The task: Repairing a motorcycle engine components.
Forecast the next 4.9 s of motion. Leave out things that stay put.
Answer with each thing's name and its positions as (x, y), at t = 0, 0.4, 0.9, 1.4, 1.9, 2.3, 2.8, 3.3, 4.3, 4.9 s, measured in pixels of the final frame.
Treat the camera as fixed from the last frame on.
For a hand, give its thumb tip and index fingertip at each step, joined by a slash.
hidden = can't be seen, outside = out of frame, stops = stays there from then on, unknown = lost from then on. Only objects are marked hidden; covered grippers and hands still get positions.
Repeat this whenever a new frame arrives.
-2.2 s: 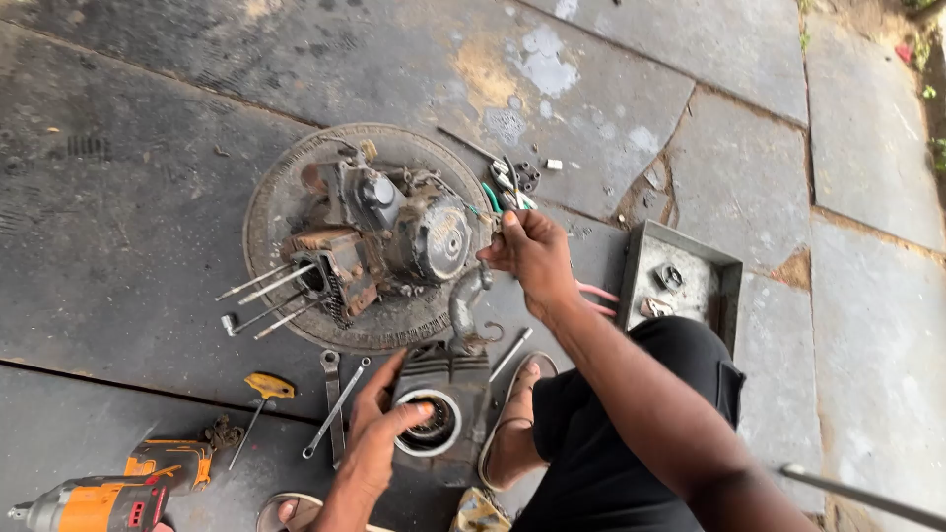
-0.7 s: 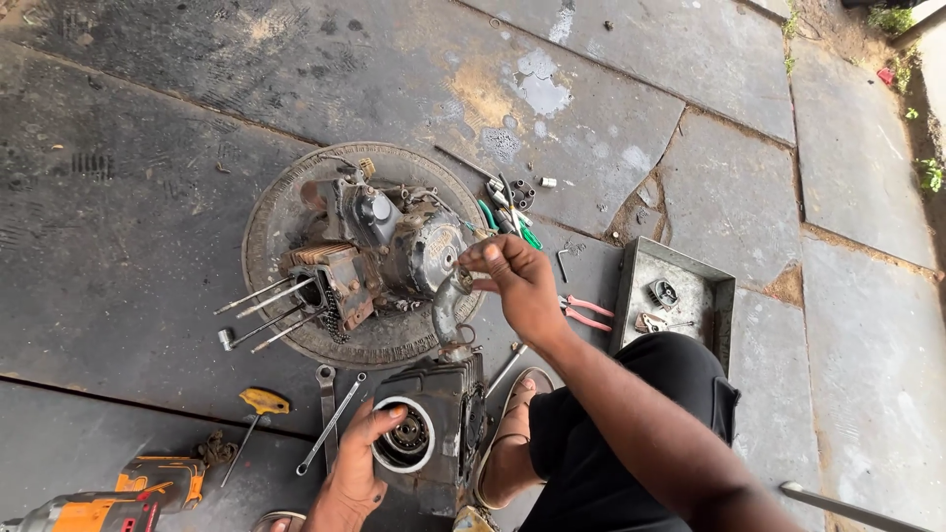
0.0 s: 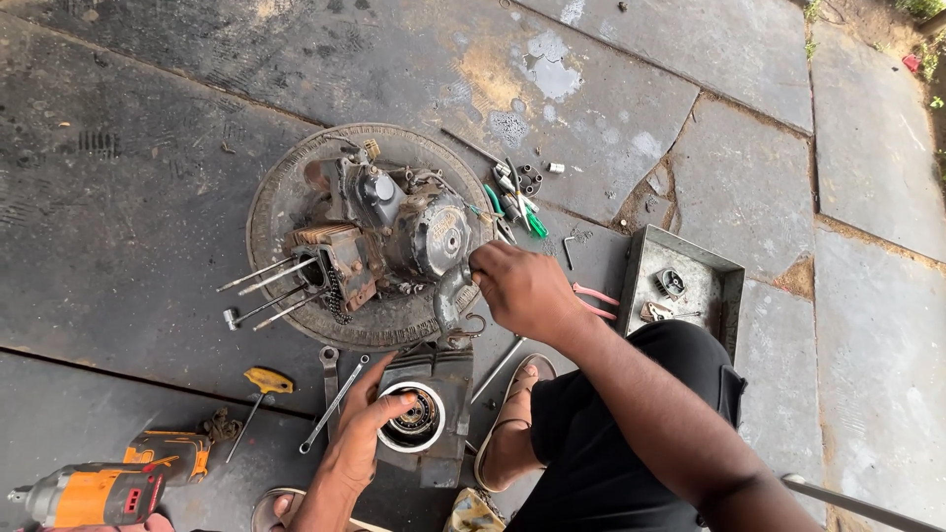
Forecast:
finned cylinder head with intake pipe: (432, 396) (435, 353) (406, 349) (382, 375) (384, 366) (387, 364) (391, 364) (391, 365) (390, 366) (381, 365)
left hand: (407, 399)/(404, 357) (445, 394)/(380, 317) (418, 362)/(375, 316) (389, 361)/(362, 321) (387, 355)/(363, 316) (390, 354)/(363, 315) (398, 360)/(367, 319) (391, 366)/(373, 319) (397, 371)/(379, 322) (375, 353)/(361, 351)
right hand: (476, 278)/(479, 266) (468, 266)/(448, 262) (382, 354)/(388, 315) (380, 361)/(366, 331) (381, 361)/(378, 346) (378, 360)/(394, 351) (385, 359)/(401, 355) (387, 358)/(411, 358) (384, 357)/(414, 368) (424, 334)/(424, 351)

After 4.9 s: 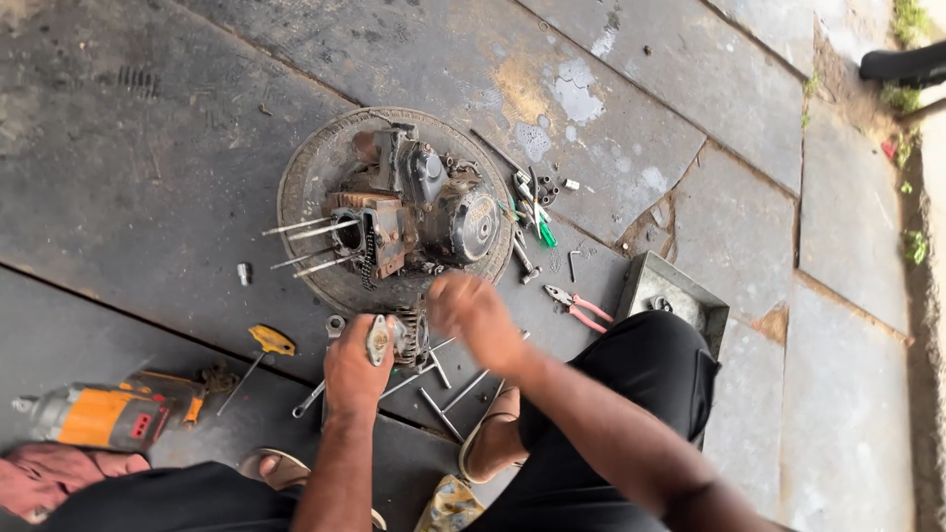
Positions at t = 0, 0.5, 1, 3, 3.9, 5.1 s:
finned cylinder head with intake pipe: (398, 337) (403, 348) (399, 341) (371, 324) (367, 317) (364, 325)
green-handled screwdriver: hidden hidden hidden (319, 398) (363, 385) (343, 386)
small tan rag plug: (378, 338) (397, 335) (395, 326) (375, 311) (367, 304) (362, 312)
left hand: (393, 325)/(380, 322) (408, 342)/(394, 323) (388, 330)/(377, 313) (326, 479)/(321, 442) (370, 461)/(354, 424) (338, 450)/(327, 413)
right hand: (449, 306)/(447, 321) (420, 349)/(422, 342) (395, 354)/(388, 305) (356, 316)/(364, 301) (336, 296)/(362, 300) (337, 296)/(360, 304)

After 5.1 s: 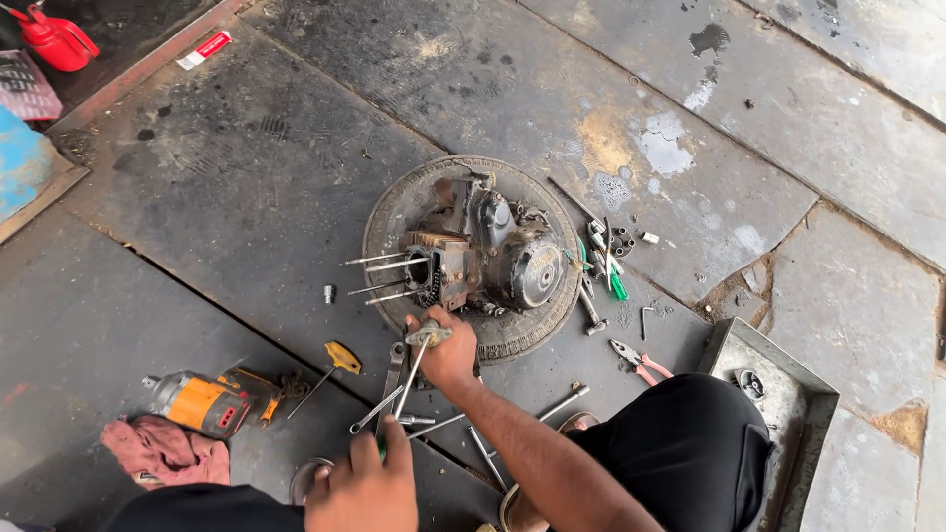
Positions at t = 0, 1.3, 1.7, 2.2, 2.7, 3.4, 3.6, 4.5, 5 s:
finned cylinder head with intake pipe: (429, 347) (434, 345) (431, 348) (433, 351) (431, 347) (421, 349) (421, 351) (423, 367) (421, 372)
green-handled screwdriver: (402, 399) (389, 407) (396, 405) (398, 364) (392, 345) (405, 400) (396, 365) (379, 431) (406, 447)
small tan rag plug: (429, 335) (434, 335) (431, 336) (432, 339) (431, 336) (418, 338) (417, 341) (418, 370) (418, 372)
left hand: (389, 456)/(385, 420) (373, 473)/(374, 431) (384, 473)/(379, 423) (380, 403)/(380, 393) (360, 342)/(363, 338) (399, 446)/(390, 439) (403, 400)/(397, 411) (356, 483)/(359, 460) (398, 503)/(390, 470)
right hand: (410, 318)/(428, 327) (411, 321)/(429, 327) (408, 322)/(428, 327) (410, 325)/(427, 330) (411, 326)/(423, 327) (399, 321)/(416, 327) (398, 327)/(417, 330) (395, 345)/(412, 354) (399, 343)/(415, 354)

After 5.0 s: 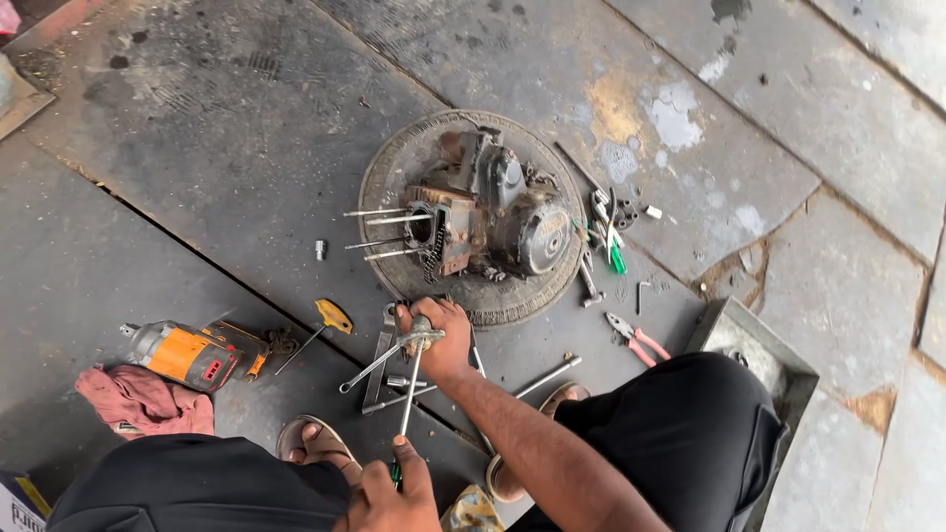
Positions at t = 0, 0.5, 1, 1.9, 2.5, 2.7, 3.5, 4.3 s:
finned cylinder head with intake pipe: (421, 338) (435, 342) (425, 322) (438, 331) (446, 318) (447, 319) (461, 315) (504, 390)
green-handled screwdriver: (406, 414) (368, 342) (377, 332) (398, 353) (313, 322) (365, 348) (420, 342) (420, 342)
small tan rag plug: (420, 338) (432, 352) hidden hidden (285, 241) (245, 238) (208, 265) (208, 265)
left hand: (399, 469)/(390, 436) (346, 345)/(331, 335) (422, 331)/(423, 355) (435, 353)/(436, 365) (354, 316)/(354, 315) (381, 352)/(374, 345) (474, 318)/(463, 291) (445, 351)/(453, 353)
right hand: (399, 308)/(415, 320) (408, 323)/(425, 333) (398, 299)/(416, 310) (413, 315)/(433, 327) (427, 299)/(445, 306) (424, 302)/(444, 308) (444, 322)/(439, 304) (554, 313)/(563, 329)

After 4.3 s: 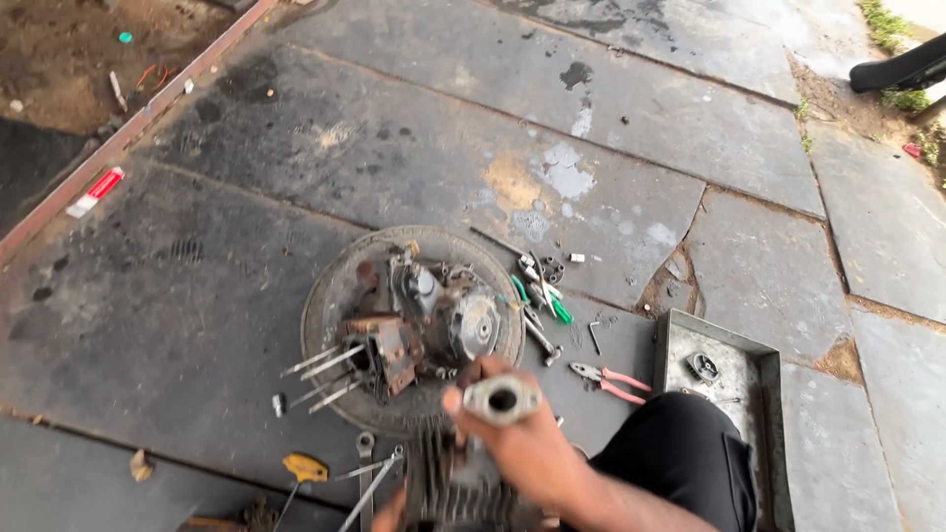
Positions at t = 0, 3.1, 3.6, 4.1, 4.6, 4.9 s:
finned cylinder head with intake pipe: (466, 470) hidden (190, 411) (193, 371) (154, 385) (154, 385)
right hand: (449, 398)/(465, 409) (452, 378)/(445, 315) (457, 394)/(459, 334) (457, 412)/(459, 354) (445, 421)/(443, 356) (446, 423)/(443, 356)

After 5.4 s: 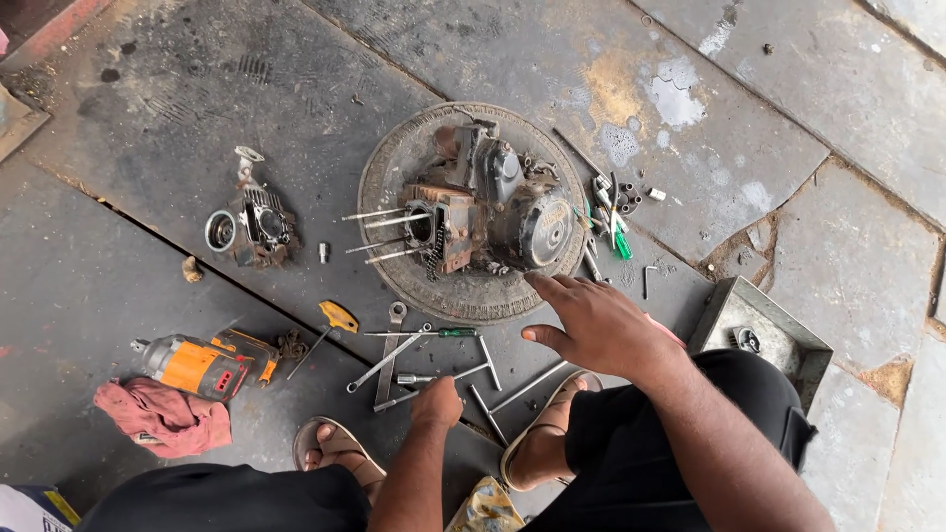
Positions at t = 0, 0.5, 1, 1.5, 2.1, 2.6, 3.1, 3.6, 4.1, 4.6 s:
left hand: (454, 400)/(449, 385) (449, 372)/(446, 374) (445, 365)/(436, 373) (332, 303)/(321, 307) (285, 271)/(235, 235) (283, 265)/(251, 236) (310, 251)/(297, 252) (435, 250)/(433, 247) (447, 241)/(443, 246) (432, 241)/(427, 246)
right hand: (524, 336)/(534, 272) (529, 334)/(535, 273) (539, 320)/(551, 258) (549, 319)/(559, 257) (546, 332)/(555, 279) (546, 337)/(550, 282) (530, 324)/(541, 273) (500, 279)/(537, 205) stops

